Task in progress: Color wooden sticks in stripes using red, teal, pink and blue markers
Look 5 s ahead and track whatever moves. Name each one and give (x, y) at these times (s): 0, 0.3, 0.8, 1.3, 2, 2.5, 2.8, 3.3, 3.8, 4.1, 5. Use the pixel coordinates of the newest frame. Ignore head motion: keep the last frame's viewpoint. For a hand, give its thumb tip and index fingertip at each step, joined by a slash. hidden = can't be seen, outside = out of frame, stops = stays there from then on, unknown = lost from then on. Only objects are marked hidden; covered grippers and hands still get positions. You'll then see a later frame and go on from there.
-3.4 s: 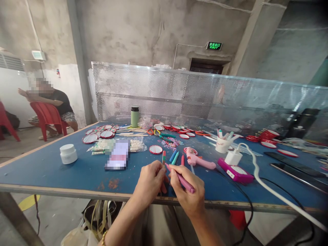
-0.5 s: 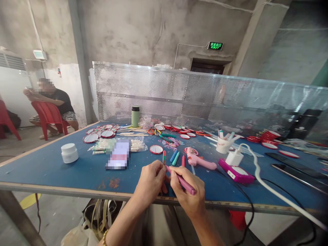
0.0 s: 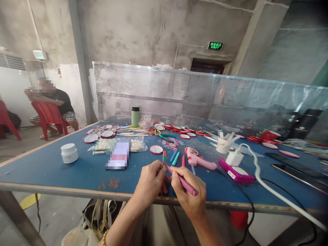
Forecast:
pink marker: (182, 181) (181, 180) (181, 180) (183, 180) (199, 165) (183, 162) (177, 162) stops
right hand: (175, 172)/(169, 172) (173, 173)/(168, 172) (173, 172)/(168, 172) (174, 171)/(170, 170) (194, 162)/(189, 157) (185, 159)/(182, 164) (181, 159)/(181, 164) (189, 150)/(189, 155) (190, 154)/(190, 160) (177, 153)/(180, 157) (171, 151)/(173, 155)

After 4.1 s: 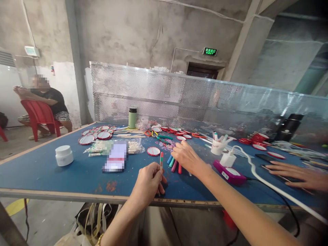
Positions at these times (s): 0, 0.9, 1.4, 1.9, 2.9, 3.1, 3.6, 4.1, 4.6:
blue marker: (170, 159) (167, 155) (188, 142) (193, 163) (181, 175) (181, 176) (181, 180) stops
right hand: (173, 154)/(176, 159) (168, 153)/(170, 156) (184, 145)/(185, 147) (185, 158)/(183, 158) (172, 169)/(169, 169) (173, 170)/(169, 169) (172, 172)/(168, 172) stops

